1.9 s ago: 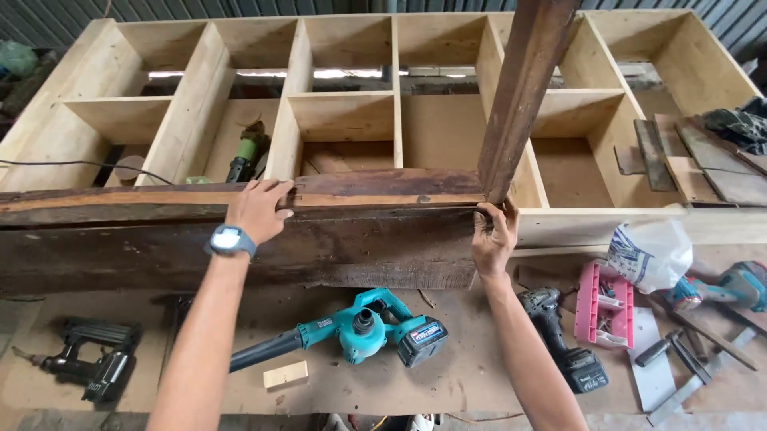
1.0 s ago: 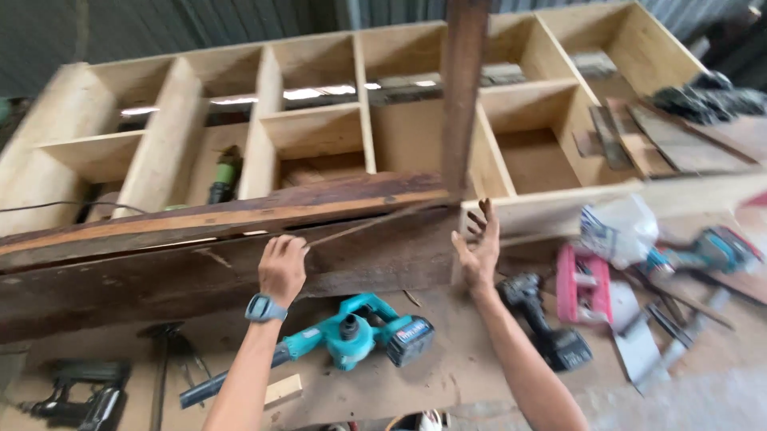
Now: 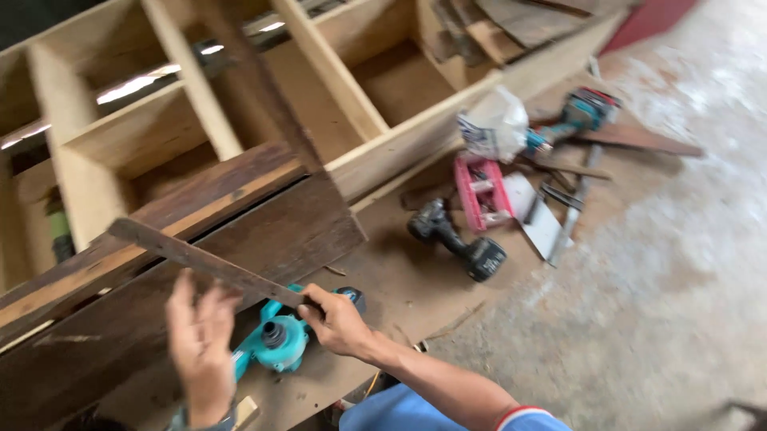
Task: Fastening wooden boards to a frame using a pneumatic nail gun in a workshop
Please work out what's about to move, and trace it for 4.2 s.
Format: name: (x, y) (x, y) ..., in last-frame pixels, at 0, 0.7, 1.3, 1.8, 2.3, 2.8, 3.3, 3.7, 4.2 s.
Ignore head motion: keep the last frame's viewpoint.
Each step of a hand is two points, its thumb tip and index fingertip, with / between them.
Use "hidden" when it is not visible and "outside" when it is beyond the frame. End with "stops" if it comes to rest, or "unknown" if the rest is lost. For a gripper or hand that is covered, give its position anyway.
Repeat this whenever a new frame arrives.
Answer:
thin dark wooden strip: (213, 266) (195, 289) (224, 220) (229, 222) (224, 226) (217, 228) (169, 228) (139, 261) (201, 228)
left hand: (221, 307)/(187, 273) (173, 298)/(163, 295) (139, 282)/(111, 287) (139, 279)/(108, 289) (134, 282)/(107, 294) (127, 283)/(106, 283) (165, 264)/(167, 262) (198, 244)/(193, 242) (122, 296)/(96, 285)
right hand: (301, 307)/(304, 311) (334, 263)/(330, 255) (326, 160)/(321, 146) (339, 157)/(334, 154) (334, 153)/(334, 153) (335, 153)/(334, 154) (153, 159)/(142, 67) (269, 222)/(258, 216) (306, 170)/(308, 166)

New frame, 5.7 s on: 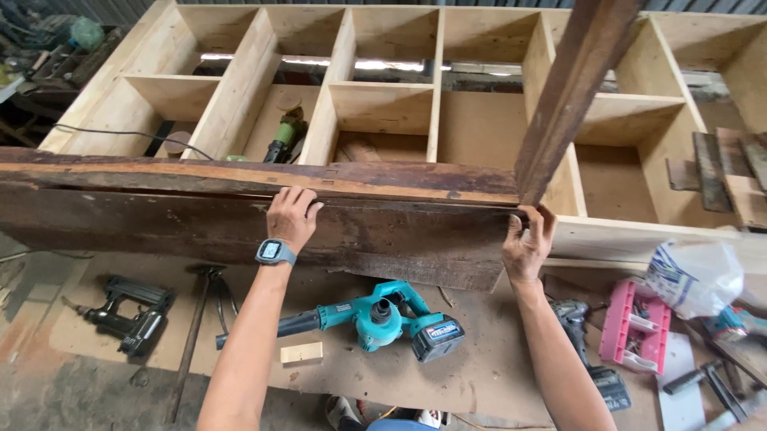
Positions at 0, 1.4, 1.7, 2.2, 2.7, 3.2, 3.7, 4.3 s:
left hand: (322, 202)/(314, 200) (326, 198)/(313, 198) (326, 200)/(314, 201) (326, 210)/(319, 205) (325, 200)/(316, 198) (308, 199)/(305, 192) (311, 199)/(310, 196) (305, 197)/(306, 200)
right hand: (514, 213)/(521, 207) (520, 208)/(529, 207) (520, 209)/(524, 209) (524, 215)/(532, 220) (522, 211)/(534, 213) (517, 208)/(522, 210) stops

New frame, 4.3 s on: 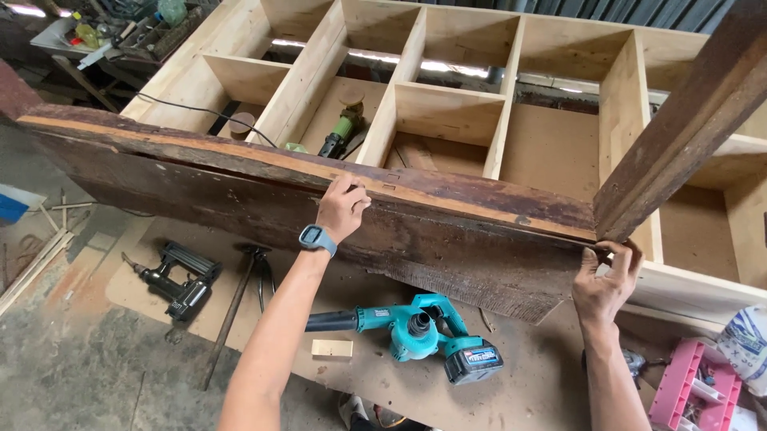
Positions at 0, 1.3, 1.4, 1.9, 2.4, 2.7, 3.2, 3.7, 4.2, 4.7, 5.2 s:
left hand: (363, 198)/(363, 201) (358, 205)/(347, 196) (359, 204)/(350, 198) (362, 203)/(360, 200) (364, 204)/(360, 195) (367, 204)/(368, 209) (380, 200)/(370, 195) (386, 199)/(373, 196) (380, 204)/(366, 199) (374, 214)/(367, 205) (378, 205)/(372, 202)
right hand: (590, 245)/(602, 247) (591, 250)/(606, 244) (591, 250)/(611, 243) (590, 254)/(610, 247) (599, 255)/(613, 254) (602, 256)/(614, 254) (596, 254)/(608, 250) (602, 255)/(609, 251) stops

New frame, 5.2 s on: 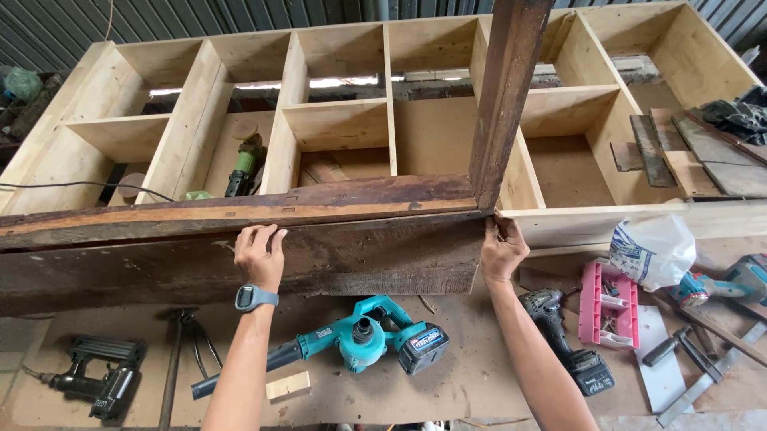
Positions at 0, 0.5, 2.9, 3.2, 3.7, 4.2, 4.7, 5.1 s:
black pneumatic nail gun: (98, 376) (98, 376) (210, 375) (410, 367) (540, 359) (593, 318) (581, 302) (576, 306)
left hand: (284, 229)/(276, 228) (290, 228)/(276, 233) (245, 382)/(217, 370) (393, 361)/(388, 358) (469, 338)/(464, 318) (453, 212)/(428, 167) (446, 214)/(425, 170) (445, 215)/(425, 169)
right hand: (493, 217)/(497, 211) (492, 217)/(494, 210) outside/(267, 373) (369, 369)/(391, 346) (503, 339)/(504, 344) (507, 283)/(498, 309) (508, 291)/(501, 311) (495, 293)/(492, 314)

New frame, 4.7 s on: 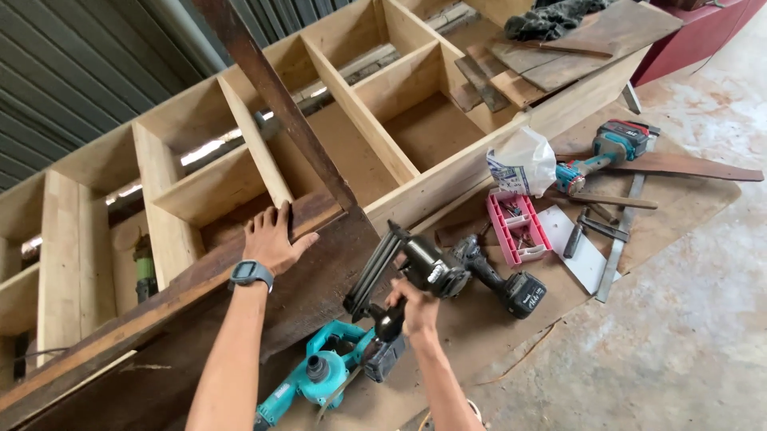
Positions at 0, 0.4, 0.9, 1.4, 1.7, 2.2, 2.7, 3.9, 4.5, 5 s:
black pneumatic nail gun: (407, 273) (400, 280) (381, 266) (365, 268) (364, 267) (371, 269) (365, 272) (349, 299) (229, 398) (192, 401)
left hand: (319, 235)/(287, 204) (319, 237)/(286, 203) (320, 238)/(285, 205) (320, 237)/(284, 208) (322, 238)/(286, 208) (322, 238)/(285, 206) (322, 238)/(285, 207) (259, 266)/(243, 246) (152, 337)/(158, 337) (146, 341)/(155, 339)
right hand: (392, 279)/(393, 300) (382, 287)/(385, 307) (363, 278)/(367, 300) (347, 275)/(348, 300) (349, 275)/(347, 299) (355, 278)/(354, 299) (349, 275)/(350, 296) (335, 299)/(337, 320) (224, 406)/(225, 428) (182, 411)/(186, 409)

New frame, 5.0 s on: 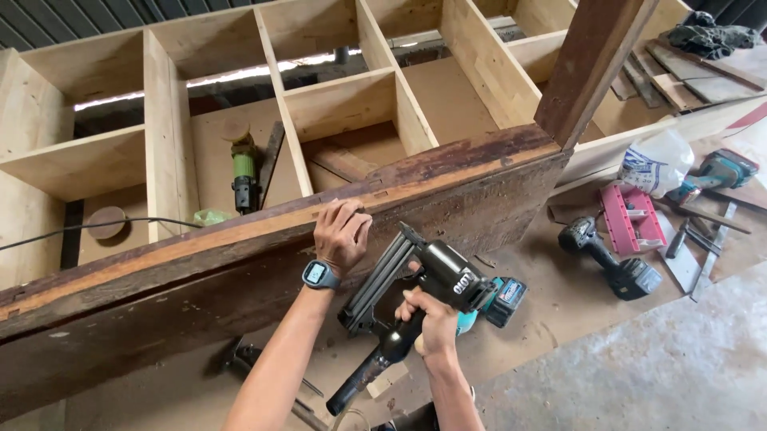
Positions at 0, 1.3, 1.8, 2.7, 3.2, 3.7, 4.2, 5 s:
black pneumatic nail gun: (419, 283) (402, 271) (399, 269) (408, 272) (444, 259) (434, 254) stops
left hand: (367, 216)/(368, 218) (369, 214)/(364, 221) (368, 214)/(364, 220) (366, 215)/(363, 219) (403, 218)/(385, 158) (404, 210)/(384, 161) (407, 199)/(384, 160) (400, 179)/(383, 159)
right hand: (406, 291)/(413, 289) (383, 273)/(386, 294) (379, 274)/(382, 293) (393, 274)/(395, 291) (443, 263)/(447, 278) (430, 257)/(431, 272) stops

